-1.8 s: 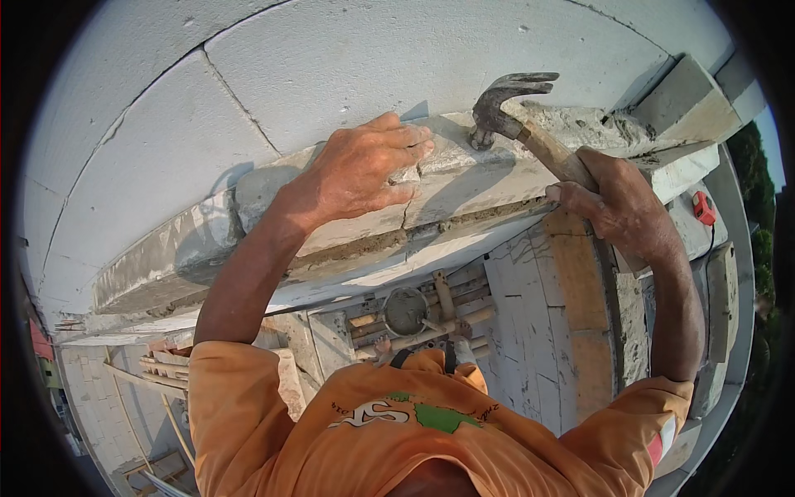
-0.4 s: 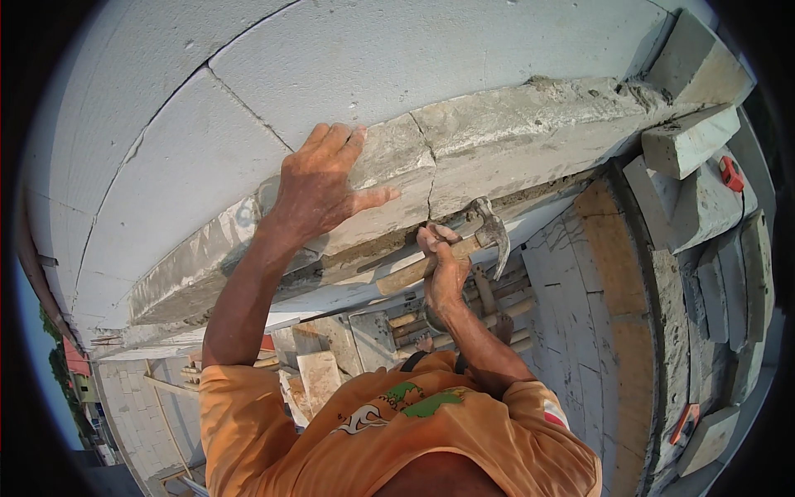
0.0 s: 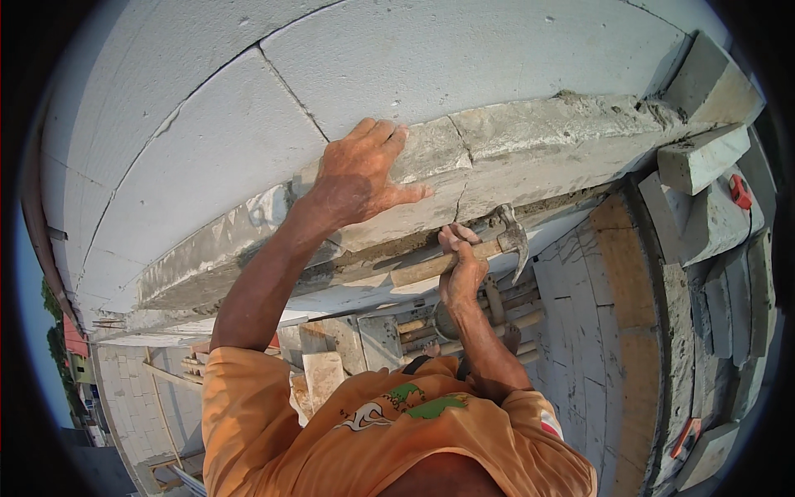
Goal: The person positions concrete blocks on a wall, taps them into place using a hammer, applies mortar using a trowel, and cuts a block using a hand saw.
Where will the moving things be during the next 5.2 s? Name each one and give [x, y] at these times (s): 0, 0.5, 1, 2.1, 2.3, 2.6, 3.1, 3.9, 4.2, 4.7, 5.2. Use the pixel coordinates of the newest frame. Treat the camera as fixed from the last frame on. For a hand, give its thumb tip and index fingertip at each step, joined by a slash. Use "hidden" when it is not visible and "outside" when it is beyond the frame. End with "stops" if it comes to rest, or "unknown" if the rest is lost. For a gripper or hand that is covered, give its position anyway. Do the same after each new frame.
claw hammer with wooden handle: [472, 253] [525, 263] [490, 160] [442, 101] [456, 130] [475, 137] [471, 143] [541, 147] [566, 196] [511, 234] [459, 233]
left hand: [425, 199]/[399, 133] [378, 230]/[350, 166] [358, 222]/[344, 153] [325, 232]/[315, 183] [321, 229]/[314, 180] [314, 231]/[308, 184] [319, 229]/[312, 183] [319, 232]/[312, 183] [311, 227]/[294, 175] [244, 278]/[239, 261] [261, 252]/[226, 230]
right hand: [456, 241]/[460, 226] [492, 252]/[501, 243] [462, 175]/[487, 158] [419, 123]/[445, 100] [440, 149]/[462, 125] [460, 153]/[478, 135] [461, 167]/[473, 145] [505, 150]/[528, 133] [553, 195]/[555, 179] [501, 245]/[502, 221] [443, 246]/[447, 216]

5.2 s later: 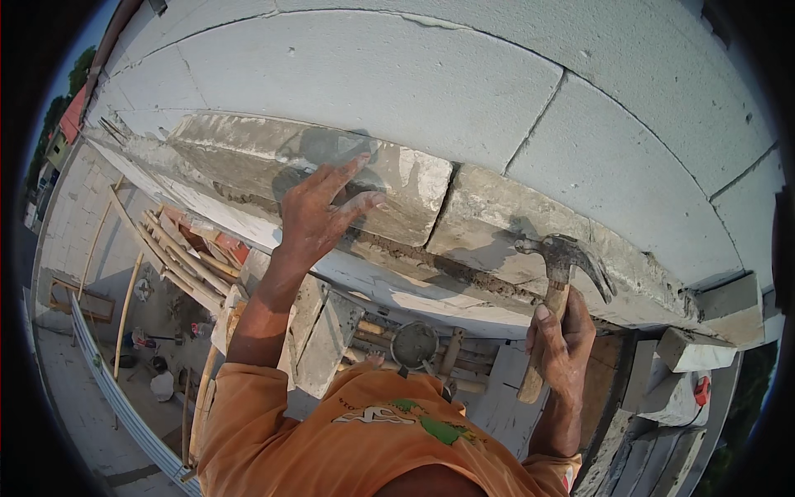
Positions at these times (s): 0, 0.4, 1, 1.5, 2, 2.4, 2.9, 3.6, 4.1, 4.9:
claw hammer with wooden handle: [554, 306] [559, 297] [561, 306] [545, 237] [503, 180] [501, 175] [499, 181] [500, 186] [533, 235] [537, 297]
metal nail: hidden hidden hidden hidden hidden hidden hidden hidden [345, 314] [350, 177]
left hand: [378, 199]/[364, 153] [374, 200]/[363, 173] [359, 214]/[346, 177] [333, 188]/[318, 153] [337, 187]/[326, 154] [337, 186]/[325, 157] [342, 188]/[325, 159] [347, 188]/[328, 158] [341, 288]/[353, 286] [331, 164]/[352, 157]
right hand: [544, 308]/[547, 287] [547, 301]/[552, 277] [549, 310]/[552, 291] [531, 246]/[543, 217] [480, 194]/[495, 171] [480, 193]/[494, 163] [487, 200]/[495, 172] [480, 200]/[493, 169] [513, 243]/[526, 213] [528, 301]/[533, 274]

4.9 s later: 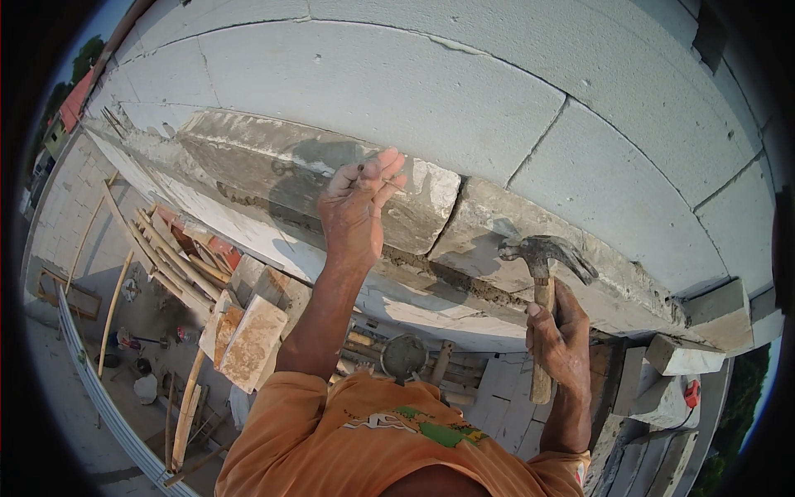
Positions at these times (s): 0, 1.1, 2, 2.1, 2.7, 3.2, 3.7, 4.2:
claw hammer with wooden handle: [543, 302] [539, 305] [523, 130] [499, 96] [486, 85] [479, 136] [488, 127] [485, 84]
metal nail: [381, 180] [426, 169] [430, 156] [432, 157] [438, 163] stops
left hand: [367, 166]/[383, 162] [433, 159]/[430, 166] [448, 165]/[442, 170] [451, 170]/[443, 173] [451, 176]/[444, 170] [455, 180]/[445, 176] [457, 179]/[447, 178] [456, 182]/[446, 182]
right hand: [536, 305]/[539, 282] [531, 310]/[533, 286] [508, 150]/[525, 132] [482, 119]/[496, 89] [462, 115]/[486, 85] [478, 142]/[485, 125] [486, 145]/[493, 135] [469, 114]/[480, 83]

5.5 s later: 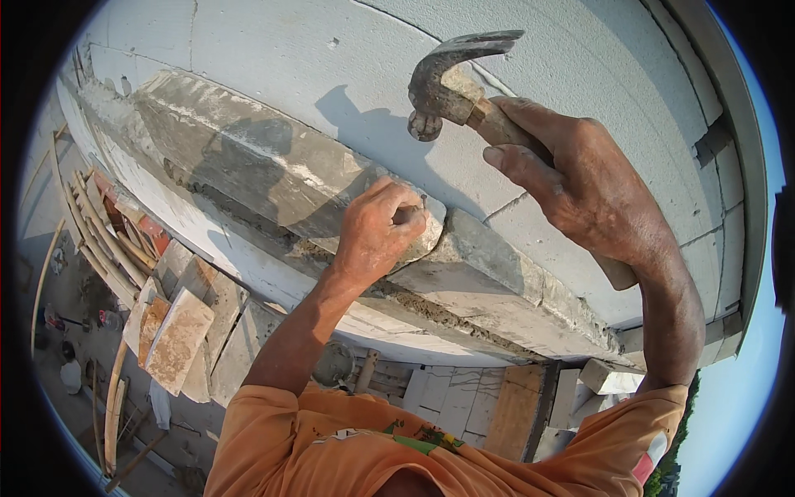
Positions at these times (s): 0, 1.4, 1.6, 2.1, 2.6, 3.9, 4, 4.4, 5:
claw hammer with wooden handle: [506, 134] [471, 193] [489, 148] [477, 211] [497, 176] [490, 225] [496, 223] [518, 289] [511, 301]
left hand: [419, 214]/[412, 204] [392, 210]/[390, 204] [385, 212]/[383, 204] [392, 220]/[392, 210] [390, 216]/[388, 208] [396, 217]/[395, 209] [393, 214]/[390, 201] [241, 188]/[191, 139] [321, 202]/[309, 159]
right hand: [493, 165]/[494, 134] [470, 214]/[468, 186] [484, 177]/[484, 161] [477, 230]/[476, 201] [491, 200]/[494, 164] [487, 244]/[487, 222] [491, 237]/[492, 217] [503, 301]/[510, 281] [501, 306]/[509, 284]

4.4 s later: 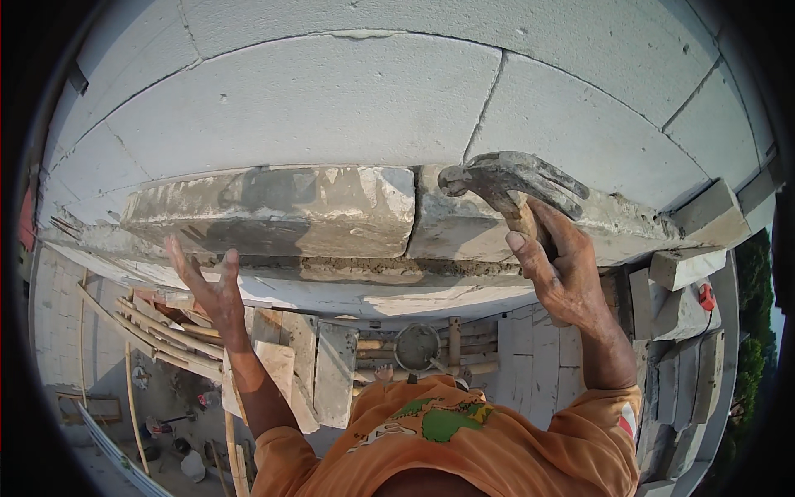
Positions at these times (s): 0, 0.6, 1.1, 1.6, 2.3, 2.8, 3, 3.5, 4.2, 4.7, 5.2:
claw hammer with wooden handle: [524, 221] [524, 236] [450, 130] [439, 174] [277, 99] [233, 145] [230, 131] [236, 137] [538, 298] [514, 352] [499, 363]
left hand: [232, 249]/[176, 236] [304, 223]/[276, 193] [305, 226]/[277, 193] unknown
right hand: [507, 243]/[516, 214] [511, 248]/[517, 217] [419, 144]/[443, 99] [434, 181]/[433, 139] [234, 123]/[285, 79] [214, 162]/[218, 130] [215, 154]/[222, 126] [220, 158]/[223, 124] [532, 305]/[530, 289] [504, 347]/[509, 345] [493, 354]/[501, 346]

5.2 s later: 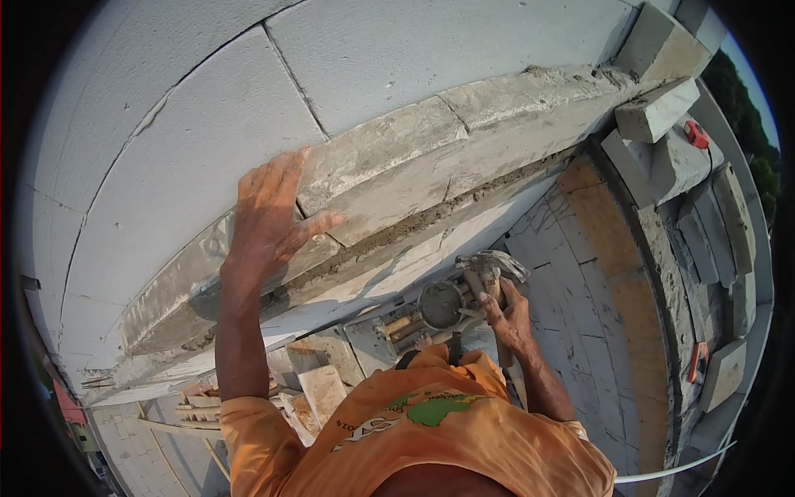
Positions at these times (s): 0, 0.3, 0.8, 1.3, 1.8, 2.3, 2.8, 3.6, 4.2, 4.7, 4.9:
claw hammer with wooden handle: [496, 301] [486, 277] [480, 261] [508, 253] [555, 236] [610, 176] [569, 179] [572, 178] [621, 149] [576, 81] [570, 80]
left hand: [341, 226]/[307, 153] [343, 227]/[298, 154] [330, 230]/[294, 158] [329, 225]/[294, 156] [442, 173]/[453, 107] [440, 160]/[455, 119] [442, 160]/[456, 120] [443, 158]/[455, 125] [448, 159]/[457, 127] [447, 158]/[462, 123] [447, 153]/[457, 128]
right hand: [484, 295]/[491, 281] [477, 277]/[484, 263] [466, 260]/[472, 250] [495, 256]/[507, 243] [543, 234]/[558, 224] [613, 158]/[607, 166] [587, 158]/[574, 166] [592, 157]/[585, 164] [611, 137]/[612, 138] [567, 91]/[565, 69] [558, 79]/[563, 67]

